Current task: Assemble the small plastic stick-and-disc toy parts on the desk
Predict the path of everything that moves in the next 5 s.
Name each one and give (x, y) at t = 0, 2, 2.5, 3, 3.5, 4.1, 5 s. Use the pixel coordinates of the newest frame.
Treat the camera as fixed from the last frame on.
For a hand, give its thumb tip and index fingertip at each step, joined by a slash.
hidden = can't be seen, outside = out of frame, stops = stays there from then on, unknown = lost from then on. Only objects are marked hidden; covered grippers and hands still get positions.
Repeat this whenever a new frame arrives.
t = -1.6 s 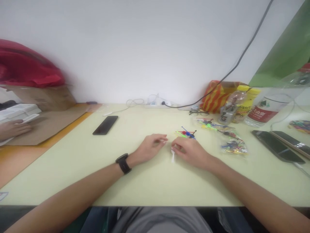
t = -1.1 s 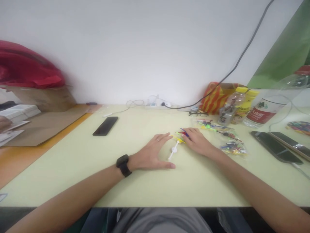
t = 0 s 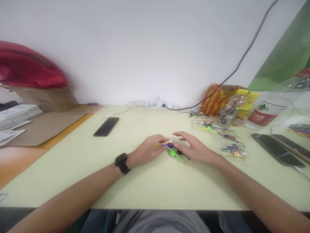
white stick-and-disc toy: (168, 143) hidden (164, 149) stops
clear plastic bag: hidden hidden (185, 119) (176, 92) (171, 98) (167, 109) (162, 123)
left hand: (168, 148)/(171, 141) (177, 154)/(185, 128) (177, 108)/(173, 110) (159, 93)/(157, 99) (163, 95)/(164, 91) (165, 104)/(171, 106) (151, 133)/(160, 125)

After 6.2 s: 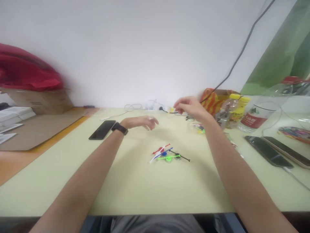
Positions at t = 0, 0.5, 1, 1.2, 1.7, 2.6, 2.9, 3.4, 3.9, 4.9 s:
yellow stick-and-disc toy: (172, 110) (167, 120) (154, 132) (152, 132) (148, 131) (147, 130) (149, 130) (152, 130) (153, 130) (153, 132)
red stick-and-disc toy: (161, 150) (161, 150) (161, 150) (161, 150) (161, 150) (169, 113) (173, 110) (164, 120) (162, 123) (163, 126)
left hand: (154, 128)/(159, 126) (159, 129)/(164, 128) (158, 128)/(163, 129) (158, 129)/(163, 129) (154, 127)/(160, 129) (152, 126)/(160, 126) (152, 123)/(161, 124) (153, 123)/(165, 124) (153, 123)/(164, 124) (155, 128)/(165, 128)
right hand: (177, 109)/(175, 109) (174, 115)/(171, 115) (175, 116)/(172, 117) (170, 121)/(166, 124) (170, 144)/(167, 144) (177, 113)/(175, 113) (180, 108)/(179, 106) (169, 117)/(170, 115) (168, 112)/(170, 115) (172, 123)/(172, 123)

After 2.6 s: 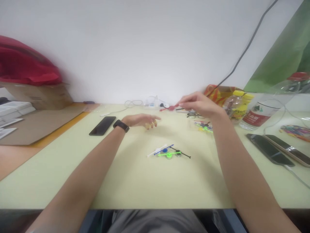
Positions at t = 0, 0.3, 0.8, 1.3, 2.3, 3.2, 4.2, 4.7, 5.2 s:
white stick-and-disc toy: (157, 151) (157, 151) (157, 151) (157, 151) (157, 151) (157, 151) (157, 151) (158, 152) (170, 104)
yellow stick-and-disc toy: (148, 126) (149, 126) (153, 126) (154, 126) (154, 128) (154, 128) hidden hidden hidden
red stick-and-disc toy: (171, 108) (175, 105) (165, 116) (163, 118) (164, 122) (159, 122) (158, 119) (158, 120) (160, 117)
clear plastic bag: (155, 119) (157, 119) (160, 119) (160, 119) (161, 121) (161, 118) (159, 111) (158, 113) (160, 113)
left hand: (153, 121)/(161, 122) (153, 119)/(162, 121) (154, 118)/(166, 120) (154, 119)/(166, 120) (156, 123)/(167, 124) (156, 122)/(167, 123) (159, 111)/(161, 118) (162, 116)/(159, 115) (169, 124)/(166, 120)
right hand: (179, 108)/(177, 108) (182, 104)/(181, 102) (171, 112)/(171, 111) (170, 107)/(171, 111) (173, 119)/(173, 119) (167, 101)/(169, 116) (171, 102)/(171, 92) (155, 157)/(156, 155) (169, 109)/(170, 106)

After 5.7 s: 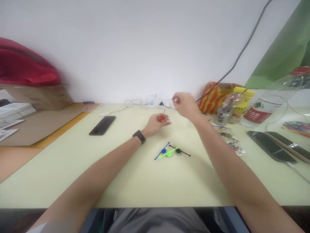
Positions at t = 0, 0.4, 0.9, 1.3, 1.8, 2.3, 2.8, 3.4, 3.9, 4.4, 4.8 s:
white stick-and-disc toy: (171, 104) (170, 118) hidden hidden hidden hidden hidden hidden hidden hidden hidden
red stick-and-disc toy: (162, 117) (164, 118) (157, 116) (155, 115) (156, 116) (161, 118) (162, 120) (163, 121) (164, 122) hidden hidden
blue stick-and-disc toy: (163, 151) (163, 151) (163, 151) (163, 151) (159, 148) (175, 96) (176, 106) (176, 113) (173, 121) (160, 115) (160, 115)
clear plastic bag: (163, 113) (165, 114) (156, 109) (157, 110) (159, 111) (164, 114) (165, 115) (167, 117) (168, 118) (156, 110) (158, 110)
left hand: (171, 124)/(168, 119) (173, 125)/(170, 120) (160, 109)/(160, 112) (165, 115)/(160, 113) (167, 118)/(164, 116) (173, 124)/(169, 120) (173, 125)/(168, 123) (174, 128)/(171, 123) (174, 129)/(170, 125) (164, 114)/(163, 115) (166, 116)/(164, 115)
right hand: (176, 102)/(173, 102) (174, 106)/(172, 107) (170, 104)/(170, 107) (164, 152)/(159, 150) (161, 153)/(159, 152) (179, 99)/(174, 99) (182, 107)/(176, 109) (181, 107)/(176, 110) (178, 110)/(173, 112) (173, 123)/(172, 123) (172, 153)/(169, 148)

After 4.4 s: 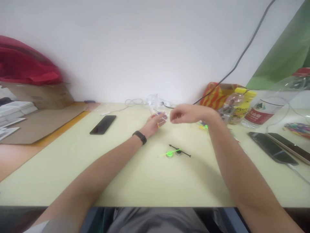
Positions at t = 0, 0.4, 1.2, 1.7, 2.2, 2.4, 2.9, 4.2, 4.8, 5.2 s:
blue stick-and-disc toy: (161, 115) (161, 114) (168, 120) hidden hidden hidden hidden hidden hidden hidden
black stick-and-disc toy: (178, 151) (178, 151) (174, 97) (170, 121) (160, 115) (161, 116) (166, 120) (172, 133) (173, 145) (173, 144)
green stick-and-disc toy: (170, 154) (170, 154) (170, 154) (170, 154) (169, 153) (169, 139) (175, 106) (173, 127) (175, 140) (176, 140)
clear plastic bag: (157, 110) (159, 110) (166, 115) (166, 116) (159, 110) (159, 110) (165, 116) (167, 127) (170, 134) (170, 134)
left hand: (165, 113)/(164, 114) (167, 116)/(165, 115) (175, 123)/(171, 118) (175, 123)/(171, 118) (168, 117)/(163, 114) (169, 119)/(164, 114) (174, 124)/(170, 118) (175, 129)/(174, 125) (179, 148)/(176, 137) (179, 148)/(176, 137)
right hand: (175, 122)/(173, 123) (173, 153)/(170, 148) (179, 94)/(176, 93) (170, 105)/(172, 107) (176, 157)/(175, 149) (175, 143)/(174, 141) (180, 103)/(174, 102) (176, 111)/(175, 116) (176, 127)/(176, 133) (176, 127)/(178, 134)

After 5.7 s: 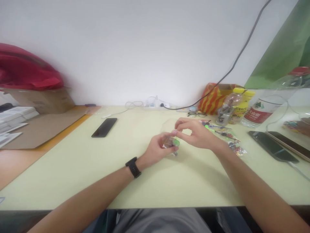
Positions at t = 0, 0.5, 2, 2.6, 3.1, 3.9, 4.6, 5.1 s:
black stick-and-disc toy: (174, 147) (174, 148) (173, 142) (172, 141) hidden hidden hidden hidden
green stick-and-disc toy: (176, 142) (175, 144) (175, 138) (178, 135) (176, 134) (170, 141) (171, 144) (168, 142)
left hand: (180, 149)/(178, 137) (181, 151)/(179, 138) (175, 144)/(173, 132) (174, 146)/(175, 137) (177, 147)/(177, 142) (179, 149)/(179, 139) (178, 149)/(178, 138) (169, 131)/(171, 136)
right hand: (174, 134)/(180, 140) (175, 134)/(175, 133) (184, 130)/(178, 128) (185, 129)/(184, 131) (187, 130)/(183, 130) (180, 136)/(178, 134) (179, 142)/(180, 143) (178, 132)/(178, 130)

